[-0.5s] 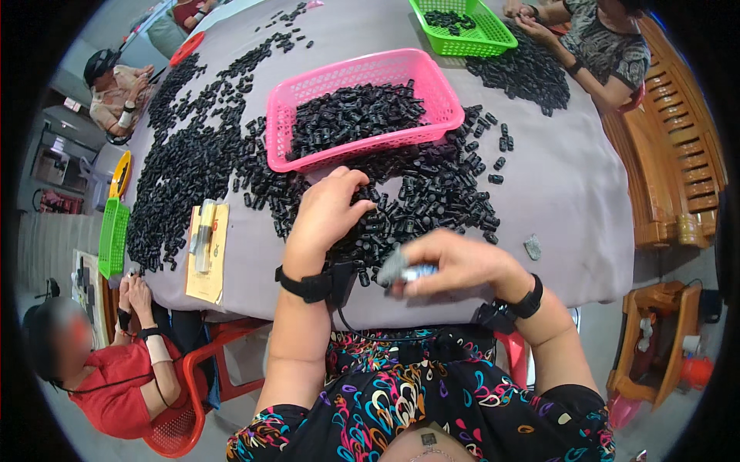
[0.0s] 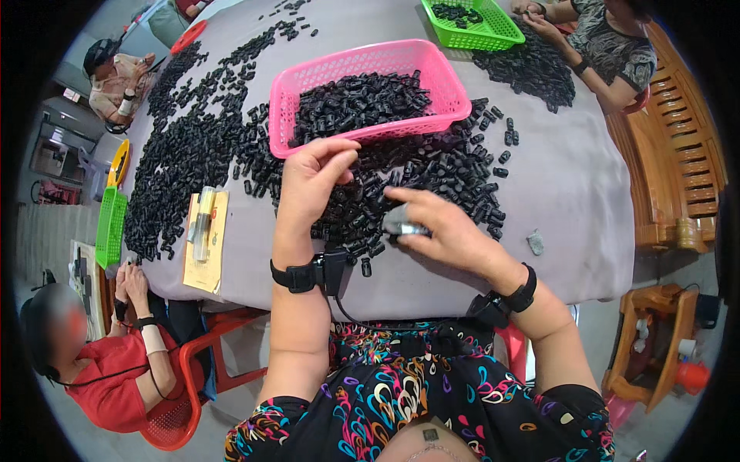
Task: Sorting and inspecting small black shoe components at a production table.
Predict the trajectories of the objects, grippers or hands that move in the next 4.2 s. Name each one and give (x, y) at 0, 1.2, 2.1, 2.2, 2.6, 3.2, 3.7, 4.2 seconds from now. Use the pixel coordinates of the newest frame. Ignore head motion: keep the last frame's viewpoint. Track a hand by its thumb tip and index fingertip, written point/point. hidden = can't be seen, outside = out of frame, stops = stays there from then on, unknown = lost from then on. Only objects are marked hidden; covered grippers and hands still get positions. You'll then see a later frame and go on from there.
small silver hand tool: (413, 230) (442, 162) (440, 174) (438, 174) (445, 174) (446, 181) stops
small black shoe component: hidden (405, 158) (413, 174) (411, 176) (421, 184) stops
left hand: (351, 154)/(357, 146) (393, 154)/(403, 154) (402, 165)/(410, 175) (402, 169)/(409, 177) (411, 178)/(417, 182) (409, 178)/(420, 184) (413, 182)/(428, 183) (415, 185)/(420, 189)
right hand: (405, 239)/(396, 221) (434, 169)/(416, 165) (420, 176)/(418, 156) (418, 179)/(416, 158) (425, 179)/(421, 155) (427, 186)/(418, 161) stops

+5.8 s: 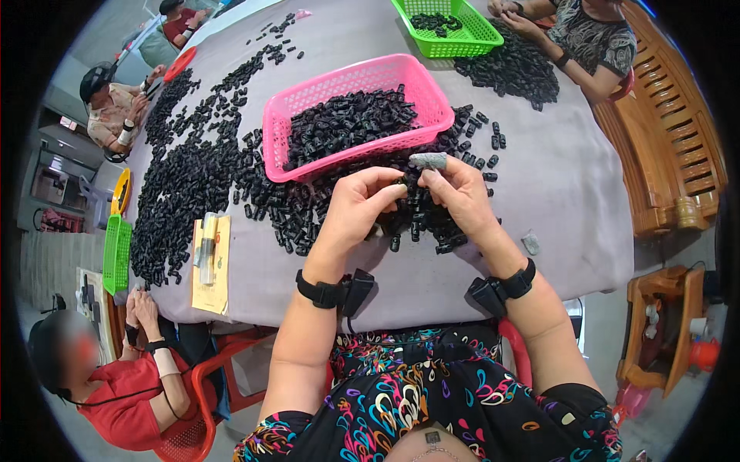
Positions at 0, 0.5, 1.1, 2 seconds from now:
small black shoe component: (402, 181) (400, 183) (411, 194) (382, 172)
left hand: (401, 189)/(403, 178) (396, 184)/(401, 184) (409, 196)/(415, 194) (384, 176)/(385, 163)
right hand: (427, 173)/(417, 162) (421, 180)/(413, 166) (418, 190)/(410, 168) (420, 183)/(412, 164)

